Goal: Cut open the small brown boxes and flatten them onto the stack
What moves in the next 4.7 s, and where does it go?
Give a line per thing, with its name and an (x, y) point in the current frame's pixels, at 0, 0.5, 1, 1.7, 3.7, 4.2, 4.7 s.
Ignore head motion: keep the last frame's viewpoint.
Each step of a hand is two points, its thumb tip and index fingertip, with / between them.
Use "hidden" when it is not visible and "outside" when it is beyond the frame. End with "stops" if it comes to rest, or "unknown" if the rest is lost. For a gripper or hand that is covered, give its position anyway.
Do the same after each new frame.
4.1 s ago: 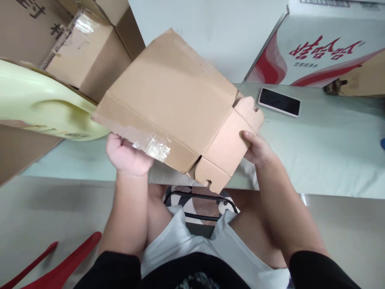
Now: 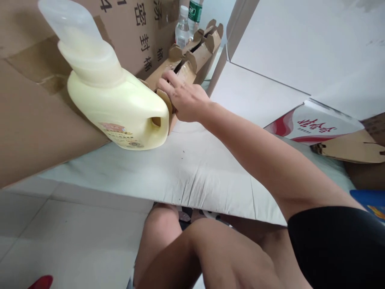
small brown cardboard box: (167, 90) (189, 97) (238, 137) (293, 186) (253, 171) (272, 176) (277, 186)
white utility knife: hidden hidden hidden (302, 168) (302, 168) (269, 165) (325, 158)
right hand: (178, 105)/(160, 92) (213, 110)/(208, 110) (267, 152)/(274, 159) (309, 219)/(310, 210) (267, 174)/(261, 150) (257, 169)/(253, 160) (305, 158)/(302, 161)

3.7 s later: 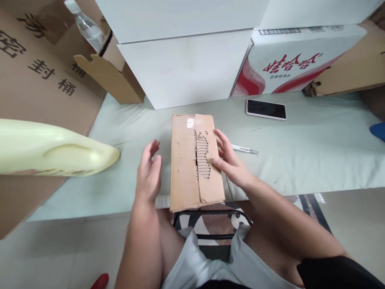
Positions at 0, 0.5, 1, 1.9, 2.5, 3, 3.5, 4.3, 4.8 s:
small brown cardboard box: (196, 162) (183, 174) (194, 182) (212, 196) (211, 195) (211, 196) (211, 196) (212, 196) (207, 196)
white utility knife: (242, 149) (227, 144) (259, 122) (244, 188) (233, 192) (228, 192) (233, 194) (263, 205) (301, 159)
right hand: (211, 161)/(209, 132) (221, 151)/(219, 141) (243, 129)/(248, 131) (213, 171)/(214, 164) (210, 173)/(207, 170) (208, 172)/(205, 168) (211, 173)/(209, 172) (224, 178)/(219, 181) (280, 155)/(274, 154)

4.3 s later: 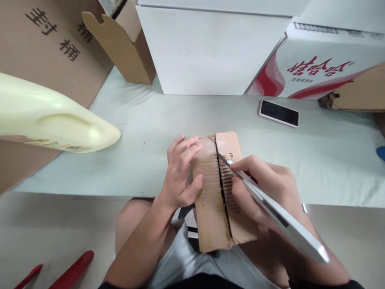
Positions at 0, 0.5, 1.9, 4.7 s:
small brown cardboard box: (221, 193) (213, 192) hidden (207, 198)
white utility knife: (277, 210) (330, 169) hidden (254, 152)
left hand: (202, 175)/(205, 147) (189, 171)/(205, 153) unknown
right hand: (237, 177)/(233, 179) (307, 161)/(302, 158) unknown

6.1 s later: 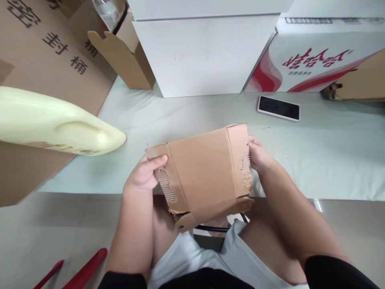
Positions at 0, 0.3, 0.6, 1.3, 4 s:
small brown cardboard box: (202, 175) (183, 158) (171, 129) (206, 119) outside
left hand: (167, 157)/(170, 152) (139, 142)/(140, 136) (121, 135)/(121, 127) (138, 133)/(140, 124) (195, 148)/(198, 152)

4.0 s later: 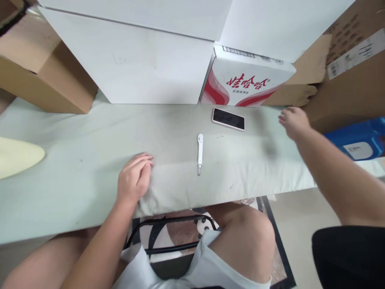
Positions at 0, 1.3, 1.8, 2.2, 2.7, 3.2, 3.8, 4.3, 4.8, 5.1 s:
small brown cardboard box: (45, 68) (45, 68) (45, 68) (45, 68) outside (73, 174) outside outside (161, 232) (169, 226)
left hand: (146, 164)/(153, 168) (150, 164)/(155, 169) (151, 167)/(155, 174) (152, 170)/(156, 173) (151, 171)/(152, 178) outside (111, 196)/(89, 195) (92, 213)/(54, 193) unknown

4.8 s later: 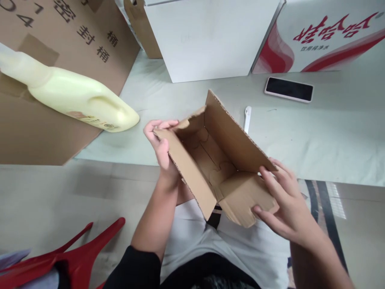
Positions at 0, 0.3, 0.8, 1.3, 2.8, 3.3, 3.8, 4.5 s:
small brown cardboard box: (217, 159) (224, 150) (221, 150) (215, 147) (198, 123) (179, 74) (207, 102) (198, 126)
right hand: (252, 204)/(263, 169) (256, 176)/(264, 151) (249, 171)/(271, 152) (251, 164)/(235, 150) (226, 128)/(225, 115) (224, 118)/(209, 101) (229, 117)/(222, 115) (228, 123)/(221, 119)

